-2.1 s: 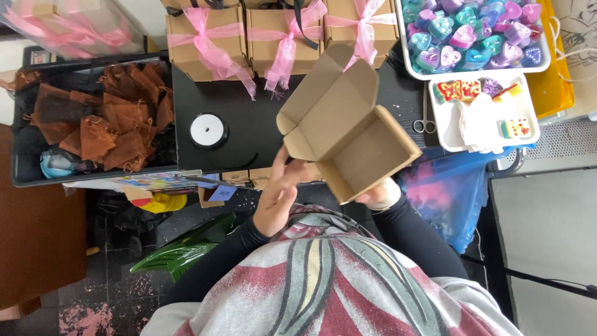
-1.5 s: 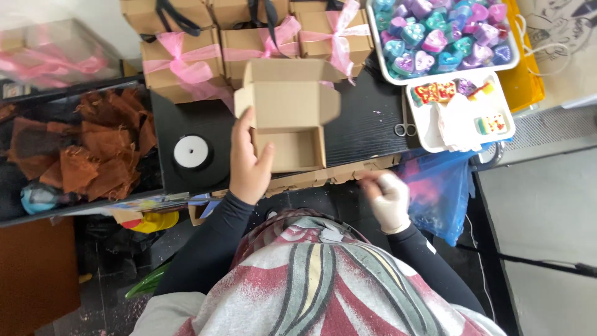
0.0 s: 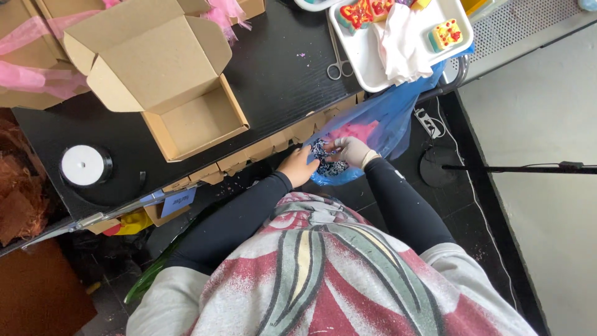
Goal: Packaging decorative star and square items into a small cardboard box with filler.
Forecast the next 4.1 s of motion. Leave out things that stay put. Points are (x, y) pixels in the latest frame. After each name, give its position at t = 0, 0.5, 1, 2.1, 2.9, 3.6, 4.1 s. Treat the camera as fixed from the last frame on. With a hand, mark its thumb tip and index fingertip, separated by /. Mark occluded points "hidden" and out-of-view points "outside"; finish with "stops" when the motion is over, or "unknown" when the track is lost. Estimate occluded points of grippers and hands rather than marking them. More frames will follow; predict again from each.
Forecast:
clump of shredded paper filler: (326, 157) (325, 149) (329, 141) (322, 147) (330, 154) (224, 187) (151, 179)
blue plastic bag: (368, 131) (363, 131) (365, 129) (357, 128) (364, 119) (308, 143) (308, 143)
left hand: (317, 161)/(308, 146) (302, 151)/(304, 139) (314, 156)/(308, 130) (314, 161)/(310, 159) (314, 163)/(314, 152) (245, 136)/(277, 145) (182, 133)/(197, 155)
right hand: (327, 160)/(322, 149) (338, 146)/(339, 136) (342, 140)/(334, 125) (327, 151)/(326, 139) (359, 134)/(333, 135) (245, 177)/(243, 162) (208, 210)/(199, 187)

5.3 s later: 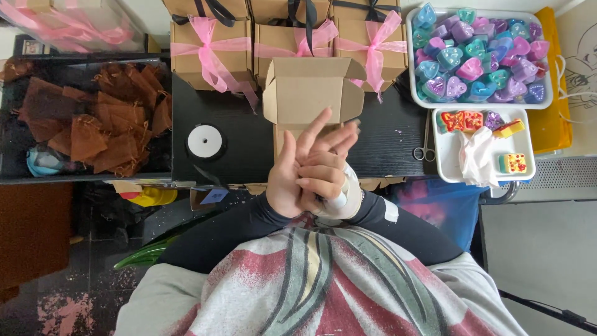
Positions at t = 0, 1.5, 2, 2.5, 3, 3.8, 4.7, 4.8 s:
left hand: (283, 129)/(329, 111) (310, 189)/(296, 163) (305, 190)/(296, 160) (309, 187)/(290, 160) (316, 180)/(292, 151) (308, 194)/(301, 170) (308, 191)/(297, 164) (311, 194)/(304, 165)
right hand: (304, 187)/(302, 181) (312, 195)/(317, 153) (327, 197)/(333, 153) (326, 194)/(333, 156) (320, 172)/(336, 144) (314, 191)/(324, 157) (311, 196)/(317, 162) (313, 195)/(319, 163)

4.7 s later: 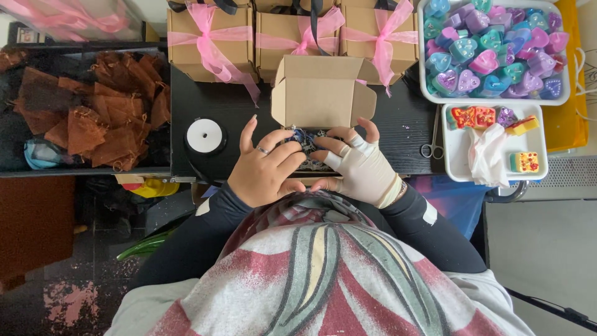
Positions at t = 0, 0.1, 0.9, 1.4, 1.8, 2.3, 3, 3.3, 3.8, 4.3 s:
clump of shredded paper filler: (306, 147) (310, 145) (314, 150) (316, 138) stops
white tissue: (489, 156) (489, 156) (489, 156) (489, 156) (490, 150) (501, 151) (521, 135) (536, 140) (405, 191) (363, 179)
red and yellow decorative star: (522, 126) (522, 126) (522, 126) (522, 126) (522, 126) (522, 126) (519, 124) (535, 127) (378, 177) (334, 179)
left hand: (309, 188)/(298, 159) (313, 191)/(305, 160) (310, 181)/(304, 166) (319, 171)/(311, 163) (317, 163)/(310, 138) (317, 170)/(309, 141) (318, 172)/(305, 141) (316, 170)/(307, 140) (358, 209)/(351, 150) (337, 203)/(321, 157)
right hand: (313, 192)/(319, 157) (314, 192)/(321, 158) (324, 191)/(339, 165) (421, 150)/(430, 154) (465, 163)/(487, 164) (491, 161)/(512, 152) (506, 135)/(536, 118) (519, 134)/(544, 129) (396, 197)/(378, 156) (348, 198)/(335, 152)

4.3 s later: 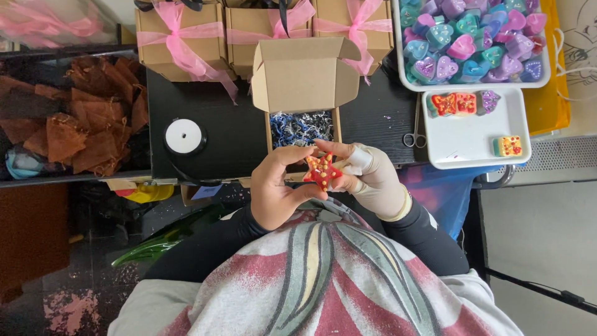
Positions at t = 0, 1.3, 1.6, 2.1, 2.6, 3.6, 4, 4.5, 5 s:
white tissue: (347, 168) (363, 157) (342, 159) (362, 215) (354, 168) (347, 189) (334, 174) (338, 187) (335, 166)
red and yellow decorative star: (322, 171) (323, 174) (322, 176) (315, 180) (327, 173) (320, 185) (315, 191) (319, 194) (323, 194)
left hand: (326, 194)/(308, 149) (320, 194)/(310, 165) (319, 190)/(314, 163) (311, 186)/(306, 165) (322, 186)/(323, 148) (329, 212)/(333, 164) (320, 207)/(323, 150) (319, 208)/(326, 159) (320, 209)/(324, 144)
right hand: (336, 189)/(323, 145) (348, 157)/(367, 160) (350, 170)/(348, 159) (369, 227)/(364, 216) (345, 179)/(353, 162) (345, 197)/(354, 185) (342, 191)/(349, 177) (333, 207)/(344, 197) (354, 178)/(340, 166)

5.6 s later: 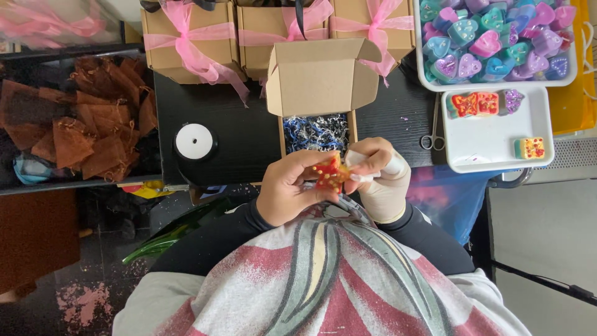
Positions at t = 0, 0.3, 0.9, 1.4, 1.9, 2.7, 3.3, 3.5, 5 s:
white tissue: (358, 166) (384, 174) hidden hidden (396, 167) (357, 183) (374, 144) (377, 149) (336, 175)
red and yellow decorative star: (331, 174) (323, 177) (250, 142) stops
yellow and teal decorative square: (530, 148) (530, 148) (530, 148) (537, 140) (367, 169) (345, 163) (345, 178) (348, 180) (335, 154)
left hand: (333, 197)/(333, 154) (321, 185)/(324, 159) (260, 151)/(242, 138) (259, 155)/(234, 134) (331, 180)/(338, 137) (342, 187)/(341, 150) (342, 195)/(344, 158) (347, 197)/(346, 160) (341, 177)/(335, 140)
right hand: (348, 180)/(359, 173) (378, 188)/(379, 178) (514, 151)/(557, 150) (514, 149)/(546, 154) (369, 189)/(383, 144) (356, 199)/(369, 185) (369, 150)/(377, 144) (383, 145)/(382, 136) (337, 183)/(338, 169)

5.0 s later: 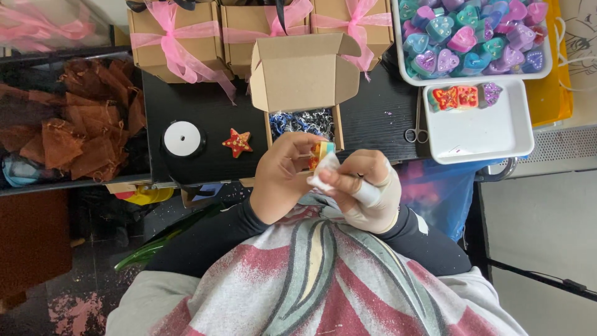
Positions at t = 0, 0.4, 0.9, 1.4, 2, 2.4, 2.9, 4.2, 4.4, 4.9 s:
white tissue: (324, 175) (366, 158) (345, 158) (323, 159) (312, 164) (345, 151) (320, 199) (349, 192) (359, 171) (356, 171)
yellow and teal decorative square: (322, 154) (323, 175) (334, 173) (319, 179) (304, 171) (307, 173) (310, 169) (319, 178) stops
left hand: (329, 177)/(322, 141) (327, 195)/(324, 152) (330, 189)/(336, 150) (327, 192)/(308, 131) (312, 181)/(303, 151) (307, 182)/(308, 155) (309, 182)/(308, 149) (319, 190)/(320, 159) (320, 191)/(325, 163) (319, 188)/(329, 174)
right hand: (325, 183)/(325, 169) (375, 145)/(363, 141) (331, 199)/(327, 155) (318, 186)/(321, 175) (322, 179)/(324, 156) (344, 169)/(343, 158) (335, 201)/(323, 201) (361, 210)/(347, 209) (367, 173)/(359, 165) (361, 168)/(356, 161)

